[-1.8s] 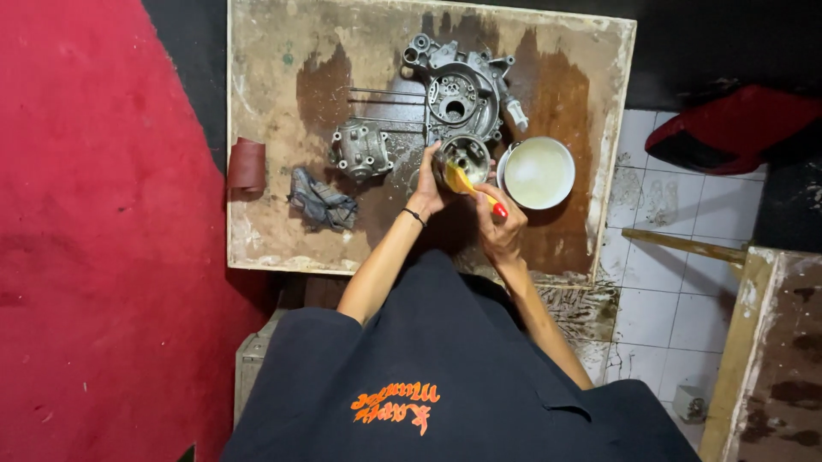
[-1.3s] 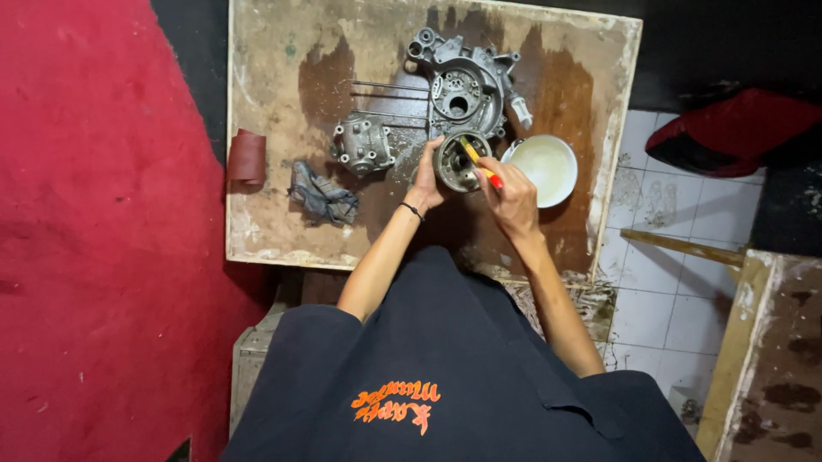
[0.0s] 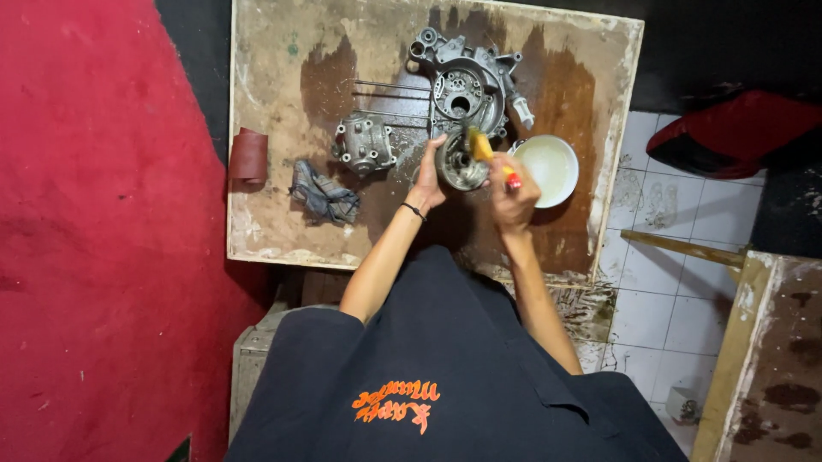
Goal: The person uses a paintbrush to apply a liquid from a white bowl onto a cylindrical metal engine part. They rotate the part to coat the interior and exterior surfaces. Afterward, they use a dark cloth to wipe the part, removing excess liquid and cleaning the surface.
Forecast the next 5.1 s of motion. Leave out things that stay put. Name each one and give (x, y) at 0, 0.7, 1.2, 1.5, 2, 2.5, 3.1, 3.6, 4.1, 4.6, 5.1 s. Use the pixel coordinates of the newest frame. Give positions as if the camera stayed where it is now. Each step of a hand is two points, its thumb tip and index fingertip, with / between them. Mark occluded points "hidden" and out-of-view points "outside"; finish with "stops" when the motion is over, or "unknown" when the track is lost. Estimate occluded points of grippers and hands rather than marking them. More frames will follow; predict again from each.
yellow paintbrush with red tip: (488, 154) (493, 151) (514, 157) (461, 179) (486, 147) (520, 155) (520, 153) (512, 160) (496, 152) (505, 165) (489, 169)
left hand: (440, 135)/(474, 139) (435, 133)/(471, 134) (437, 134)/(461, 135) (436, 136)/(466, 142) (444, 136)/(476, 139) (438, 133)/(472, 136) (435, 132)/(466, 133) (435, 133)/(467, 134) (433, 129)/(473, 135) (429, 127)/(462, 123) (438, 127)/(465, 126)
right hand: (502, 162)/(502, 156) (508, 149)/(505, 151) (525, 153)/(520, 155) (469, 179)/(471, 177) (499, 141)/(497, 145) (538, 145)/(533, 149) (532, 142)/(526, 149) (523, 153)/(520, 157) (498, 157)/(499, 150) (539, 155)/(517, 161) (510, 161)/(499, 162)

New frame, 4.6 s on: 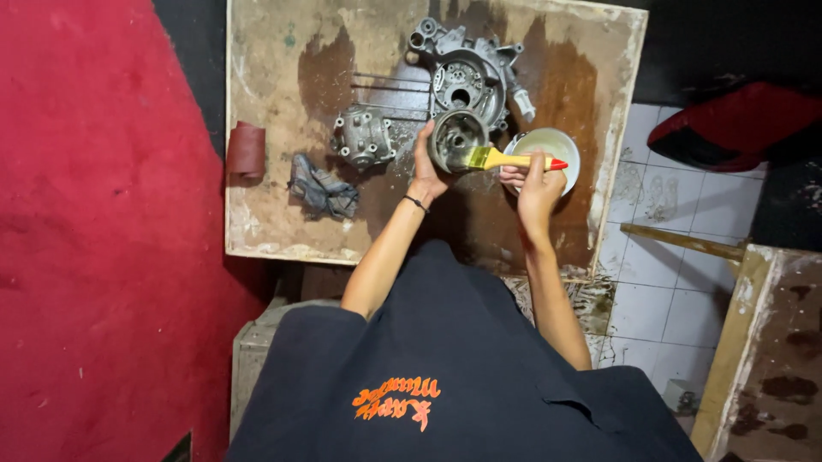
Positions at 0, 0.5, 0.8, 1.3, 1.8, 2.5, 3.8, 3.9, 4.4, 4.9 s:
cylindrical metal flywheel: (459, 141) (465, 141) (470, 152) (464, 146) (465, 151) stops
yellow paintbrush with red tip: (506, 159) (491, 163) (500, 152) (479, 178) (510, 148) (492, 159) (497, 183) (521, 161) (483, 183) (470, 174)
left hand: (429, 121)/(463, 117) (439, 121)/(465, 120) (447, 120)/(483, 129) (440, 120)/(464, 121) (437, 125)/(477, 129) (439, 128)/(477, 134) (436, 130)/(473, 131) (437, 131)/(469, 131) (431, 131)/(473, 131) (433, 131)/(467, 134)
right hand: (541, 149)/(519, 156) (512, 155)/(500, 156) (517, 148)/(512, 147) (486, 176)/(487, 173) (528, 144)/(523, 144) (512, 153)/(503, 154) (505, 180)/(502, 183) (535, 154)/(530, 154) (492, 179)/(489, 178) (473, 176)/(476, 171)

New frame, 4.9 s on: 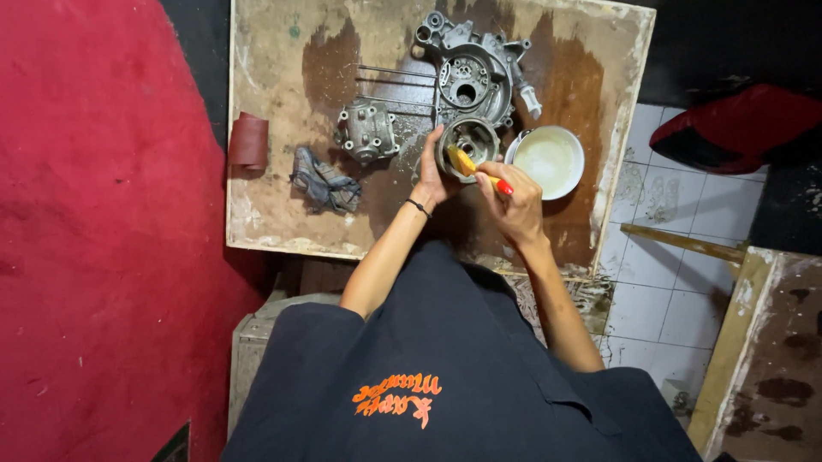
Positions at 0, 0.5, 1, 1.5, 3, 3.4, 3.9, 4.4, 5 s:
yellow paintbrush with red tip: (477, 172) (491, 161) (507, 154) (495, 178) (521, 147) (476, 184) (517, 147) (524, 172) (499, 182)
left hand: (438, 127)/(473, 130) (438, 119)/(485, 118) (441, 116)/(481, 118) (435, 118)/(477, 118) (444, 126)/(480, 126) (440, 128)/(474, 124) (441, 125)/(480, 128) (435, 120)/(474, 119) (432, 122)/(471, 125)
right hand: (479, 174)/(482, 169) (490, 181)/(496, 166) (535, 155)/(524, 151) (502, 183)/(500, 181) (549, 147)/(541, 145) (481, 181)/(482, 182) (534, 151)/(530, 146) (543, 166)/(534, 166) (514, 179)/(508, 179)

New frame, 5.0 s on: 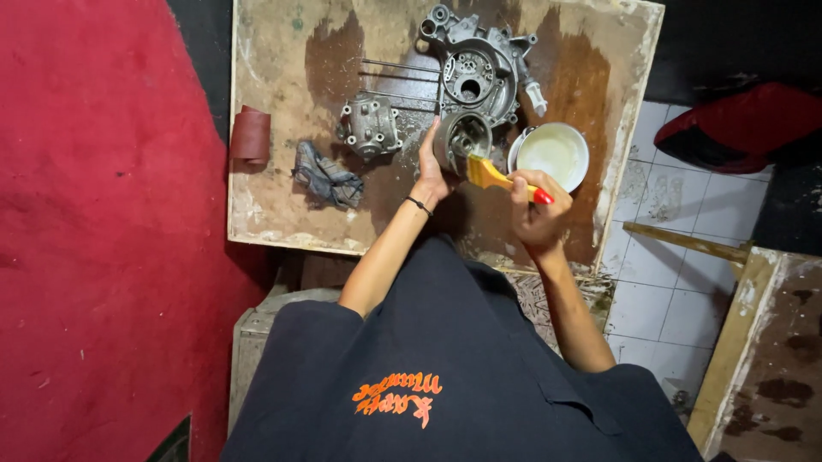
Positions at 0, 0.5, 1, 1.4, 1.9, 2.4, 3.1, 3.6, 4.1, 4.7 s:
cylindrical metal flywheel: (462, 142) (462, 142) (466, 147) (460, 144) (454, 141) (453, 145) (461, 140) (479, 139) (470, 133) (461, 138)
yellow paintbrush with red tip: (502, 180) (474, 187) (519, 173) (516, 159) (590, 157) (536, 161) (575, 160) (513, 157) (507, 163) (485, 161)
left hand: (434, 118)/(473, 121) (440, 111)/(480, 125) (443, 113)/(494, 116) (432, 110)/(489, 109) (423, 115)/(470, 107) (424, 118)/(472, 111) (430, 113)/(480, 111) (450, 109)/(501, 112) (437, 113)/(467, 109) (437, 114)/(462, 110)
right hand: (517, 177)/(511, 177) (474, 199)/(481, 193) (537, 169)/(526, 168) (521, 161)/(518, 163) (618, 151)/(604, 156) (538, 159)/(539, 158) (589, 165)/(587, 162) (518, 169)/(523, 159) (530, 156)/(518, 163) (495, 167)/(514, 170)

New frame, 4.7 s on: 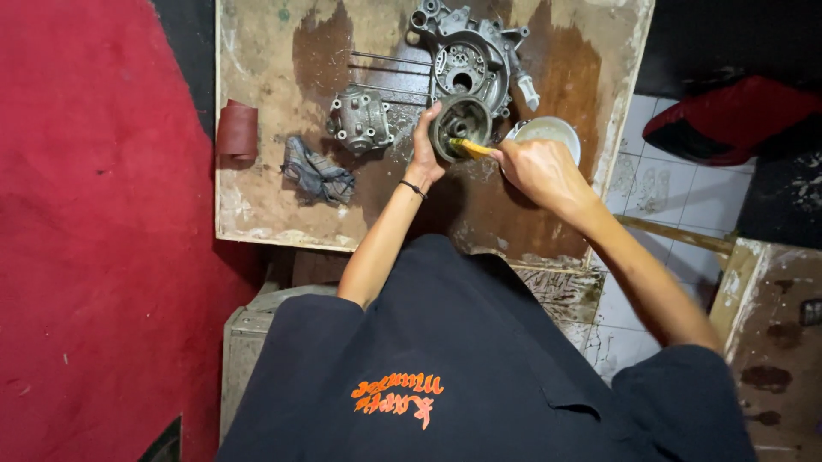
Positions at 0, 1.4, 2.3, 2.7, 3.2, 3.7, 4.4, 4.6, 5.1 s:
cylindrical metal flywheel: (460, 128) (449, 126) (455, 130) (453, 129) (460, 125) (482, 95) (474, 102) (469, 105) (465, 114)
yellow paintbrush with red tip: (485, 151) (482, 157) (488, 129) (505, 134) (509, 143) (545, 120) (477, 137) (531, 139) (527, 145)
left hand: (435, 104)/(461, 100) (421, 104)/(446, 101) (427, 108)/(447, 104) (425, 107)/(453, 104) (431, 101)/(460, 96) (451, 67)/(483, 68) (436, 76)/(476, 79) (433, 89)/(464, 84) (443, 96)/(484, 104)
right hand: (496, 157)/(515, 160) (490, 169)/(484, 149) (493, 142)/(494, 125) (508, 147)/(508, 131) (515, 153)/(517, 139) (549, 132)/(552, 114) (483, 158)/(481, 137) (535, 151)/(538, 133) (538, 165)/(541, 140)

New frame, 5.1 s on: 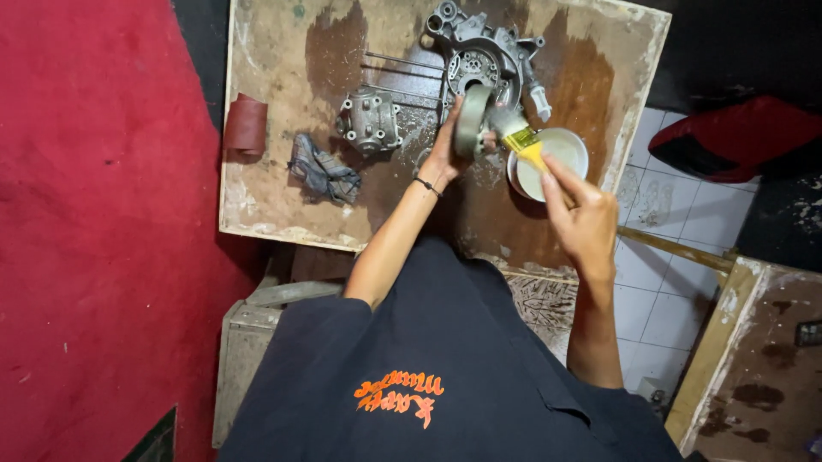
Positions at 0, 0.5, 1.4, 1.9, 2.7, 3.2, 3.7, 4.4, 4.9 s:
yellow paintbrush with red tip: (536, 158) (502, 183) (560, 118) (533, 126) (548, 109) (508, 149) (540, 132) (487, 148) (505, 156)
left hand: (452, 102)/(492, 113) (442, 74)/(467, 78) (454, 78)/(478, 80) (449, 68)/(477, 80) (461, 77)/(478, 92) (440, 87)/(459, 97) (434, 91)/(445, 86) (438, 95)/(444, 90) (430, 94)/(442, 91)
right hand: (546, 178)/(550, 153) (507, 205)/(509, 180) (577, 116)/(578, 108) (538, 125)/(539, 119) (552, 110)/(550, 107) (508, 164)/(511, 149) (536, 139)/(538, 130) (499, 158)/(501, 147) (514, 163)/(517, 154)

